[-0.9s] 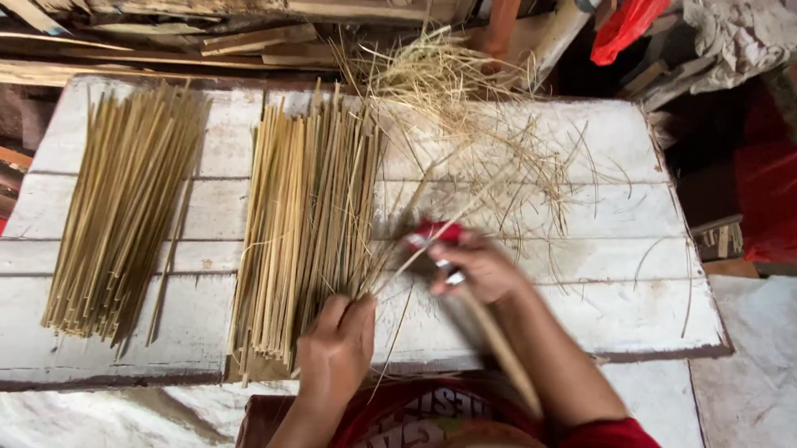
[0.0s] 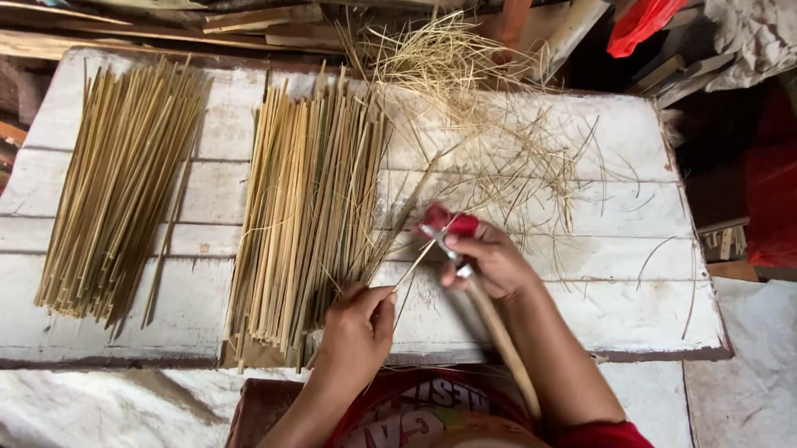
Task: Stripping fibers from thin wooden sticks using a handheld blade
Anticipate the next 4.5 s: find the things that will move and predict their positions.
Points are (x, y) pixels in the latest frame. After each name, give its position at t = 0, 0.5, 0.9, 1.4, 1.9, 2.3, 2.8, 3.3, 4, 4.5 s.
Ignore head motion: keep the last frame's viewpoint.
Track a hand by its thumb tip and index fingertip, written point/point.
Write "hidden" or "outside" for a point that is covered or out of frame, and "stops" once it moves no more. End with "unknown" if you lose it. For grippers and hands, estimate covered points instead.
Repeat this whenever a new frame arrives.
knife with long wooden handle: (492, 321) (490, 338) (482, 340) (512, 326) (516, 325) (512, 324) (499, 337) (521, 308) (476, 351) (498, 318)
thin bamboo stick: (405, 274) (383, 295) (354, 331) (369, 210) (318, 201) (376, 269) (401, 278) (375, 300) (382, 311) (383, 299)
small red cloth: (451, 223) (434, 235) (430, 251) (484, 218) (488, 226) (490, 219) (469, 232) (473, 186) (415, 264) (434, 222)
left hand: (389, 306)/(396, 293) (394, 292)/(399, 285) (387, 296)/(392, 286) (366, 226)/(386, 229) (307, 185)/(321, 178) (325, 298)/(335, 292) (390, 292)/(389, 281) (374, 307)/(383, 296) (380, 318)/(386, 316) (380, 308)/(387, 296)
right hand: (445, 243)/(434, 234) (433, 265)/(434, 213) (428, 276)/(419, 267) (482, 237)/(469, 213) (492, 241)/(479, 228) (484, 239)/(463, 220) (460, 251)/(452, 235) (476, 208)/(473, 208) (414, 290)/(393, 262) (436, 247)/(410, 226)

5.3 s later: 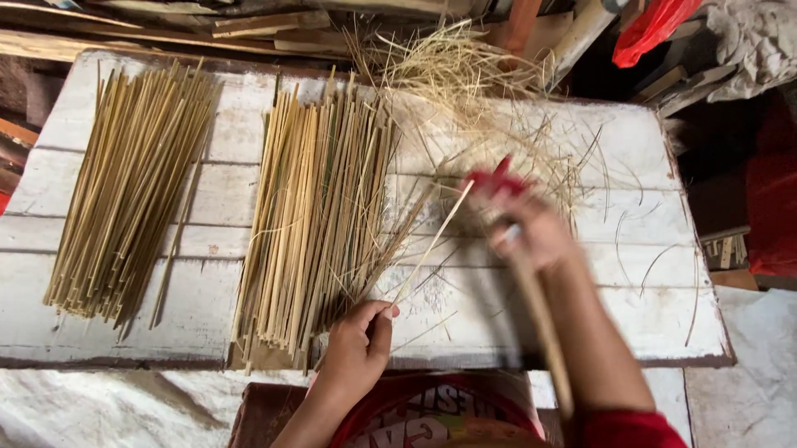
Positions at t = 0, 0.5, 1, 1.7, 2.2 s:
knife with long wooden handle: (536, 301) (548, 306) (555, 293) (470, 351) (481, 342)
small red cloth: (498, 183) (517, 187) (533, 175) (417, 265) (424, 257)
left hand: (387, 317)/(398, 311) (388, 322)/(399, 317) (388, 318)/(391, 311) (391, 298)/(397, 292) (383, 305)/(385, 301)
right hand: (494, 198)/(479, 183) (509, 214)/(514, 206) (531, 195)/(513, 164) (413, 295)/(397, 287) (416, 272)/(402, 252)

